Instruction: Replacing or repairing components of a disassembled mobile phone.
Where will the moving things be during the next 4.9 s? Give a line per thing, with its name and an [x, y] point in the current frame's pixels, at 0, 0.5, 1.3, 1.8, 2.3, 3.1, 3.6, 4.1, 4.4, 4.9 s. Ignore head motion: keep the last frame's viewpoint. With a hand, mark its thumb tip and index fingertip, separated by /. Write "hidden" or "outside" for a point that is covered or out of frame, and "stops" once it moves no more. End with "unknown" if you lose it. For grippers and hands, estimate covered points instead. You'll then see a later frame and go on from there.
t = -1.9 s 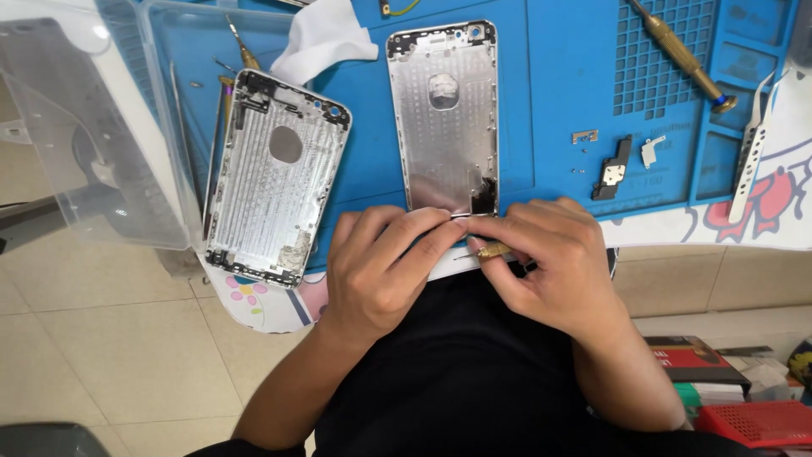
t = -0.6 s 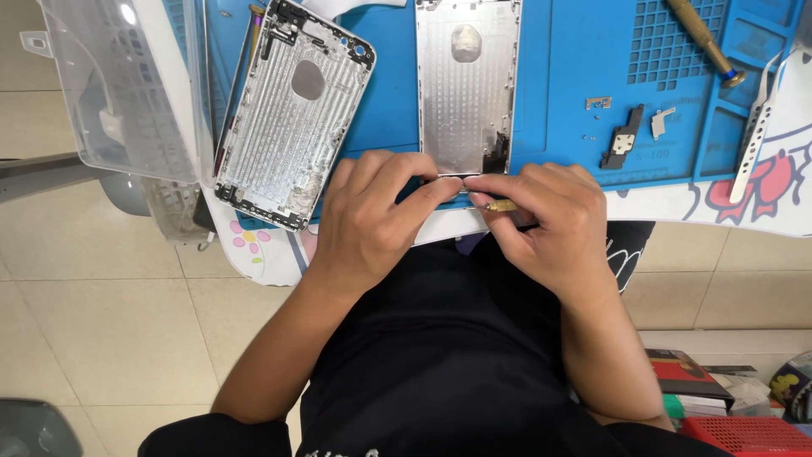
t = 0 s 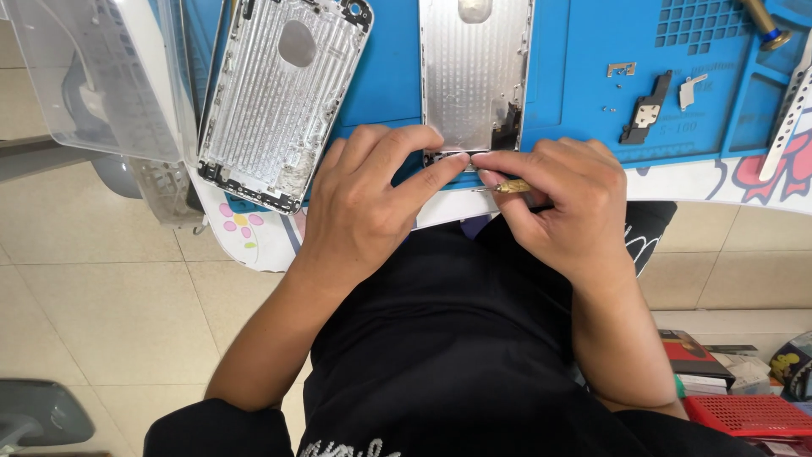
left hand: [428, 172]/[461, 155] [438, 183]/[443, 159] [425, 185]/[458, 161] [431, 182]/[456, 161] [447, 179]/[454, 152] [439, 165]/[449, 148] [428, 168]/[447, 156] [449, 170]/[450, 155] [456, 165]/[444, 157] [432, 174]/[452, 156]

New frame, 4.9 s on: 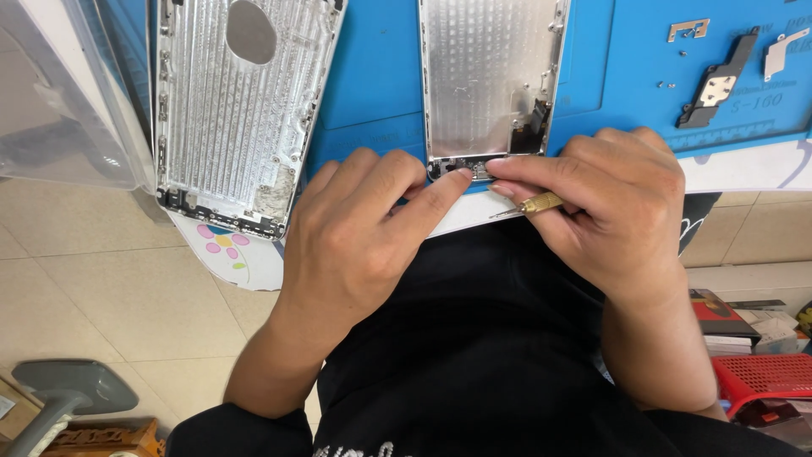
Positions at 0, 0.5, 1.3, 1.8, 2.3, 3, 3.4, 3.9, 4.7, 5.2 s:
left hand: [439, 191]/[464, 170] [438, 193]/[466, 173] [435, 191]/[467, 171] [458, 210]/[475, 193] [452, 195]/[474, 176] [446, 200]/[473, 179] [442, 200]/[474, 181] [454, 198]/[467, 180] [455, 200]/[465, 178] [457, 207]/[452, 189]

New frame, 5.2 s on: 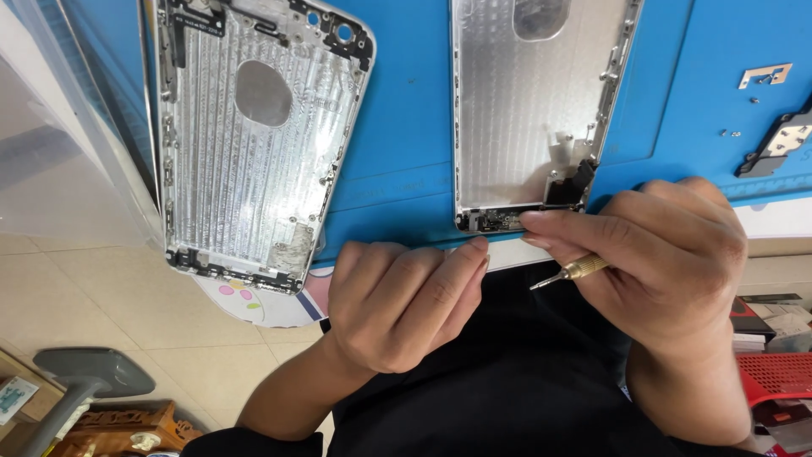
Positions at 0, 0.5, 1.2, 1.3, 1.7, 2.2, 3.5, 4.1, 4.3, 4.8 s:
gold precision screwdriver: [587, 265] [577, 257] [558, 245] [561, 243] [559, 243] [558, 242] [567, 236] [572, 229] stops
tiny black phone part: hidden hidden [435, 247] [436, 242] [461, 213] hidden [485, 159] stops
left hand: [479, 255]/[475, 242] [485, 245]/[502, 229] [416, 303]/[424, 285] [413, 296]/[425, 275] [454, 258]/[438, 252] [476, 249]/[465, 242] [510, 291]/[513, 247] [525, 300]/[499, 238] [530, 305]/[502, 233] [532, 300]/[499, 229]
right hand: [527, 241]/[540, 212] [515, 233]/[531, 215] [518, 236]/[521, 231] [520, 234]/[519, 231] [518, 234]/[517, 231] [522, 232]/[520, 230] [534, 239]/[528, 227] [529, 229]/[530, 220] stops

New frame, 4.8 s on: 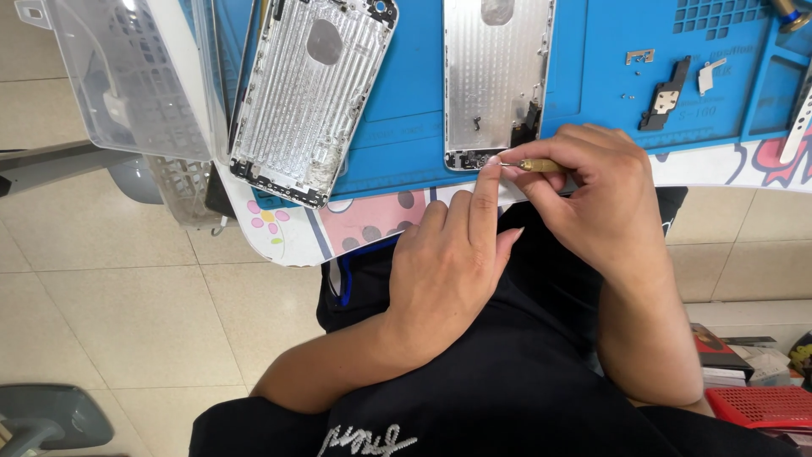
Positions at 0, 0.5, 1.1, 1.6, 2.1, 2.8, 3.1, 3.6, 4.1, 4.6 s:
gold precision screwdriver: [542, 165] [545, 171] [510, 132] [483, 129] [496, 157] [478, 159] [479, 156] [486, 153] stops
left hand: [515, 235]/[489, 156] [511, 231]/[482, 157] [498, 225]/[480, 164] [488, 217]/[476, 165] [483, 223]/[480, 166] [484, 224]/[483, 176] [479, 224]/[482, 178] [479, 218]/[489, 165] [482, 216]/[483, 175] [477, 217]/[475, 193]
right hand: [510, 169]/[511, 158] [519, 171]/[508, 156] [475, 141]/[491, 125] [463, 138]/[480, 120] [485, 164]/[498, 150] [472, 164]/[496, 159] [473, 164]/[496, 159] [476, 160]/[493, 148] stops

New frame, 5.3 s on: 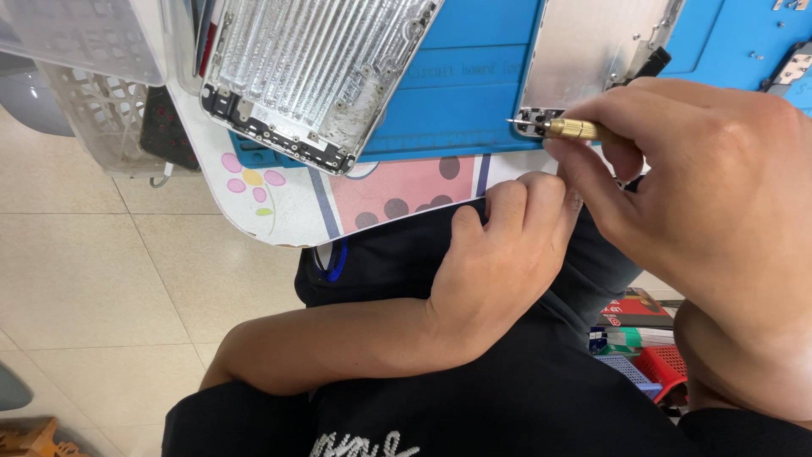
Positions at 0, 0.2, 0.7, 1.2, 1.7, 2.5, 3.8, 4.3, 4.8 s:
gold precision screwdriver: [580, 129] [644, 109] [632, 166] [645, 161] [642, 168] [637, 161] [628, 146] [626, 150] outside
left hand: [538, 204]/[538, 190] [534, 198]/[561, 140] [547, 192]/[573, 126] [539, 159]/[566, 125] [548, 148]/[574, 124] [541, 144]/[574, 120] [559, 223]/[583, 131] stops
right hand: [562, 143]/[575, 123] [612, 116]/[605, 98] [601, 150]/[596, 110] [597, 148]/[604, 114] [594, 153]/[605, 120] [591, 149]/[600, 120] [593, 152]/[601, 118] [595, 161]/[600, 118] [810, 160]/outside

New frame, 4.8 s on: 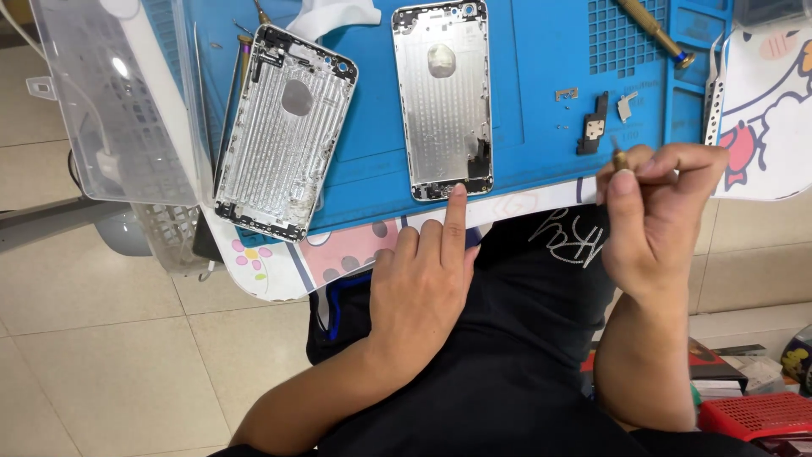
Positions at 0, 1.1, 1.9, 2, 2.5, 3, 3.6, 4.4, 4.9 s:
gold precision screwdriver: [622, 164] [641, 153] [644, 153] [655, 155] [586, 189] [579, 189] [566, 204] stops
right hand: [614, 177]/[650, 174] [616, 143]/[609, 135] [626, 147]/[619, 140] [631, 151]/[630, 144] [557, 172]/[555, 166] [550, 172]/[550, 168] [539, 182]/[539, 174] stops

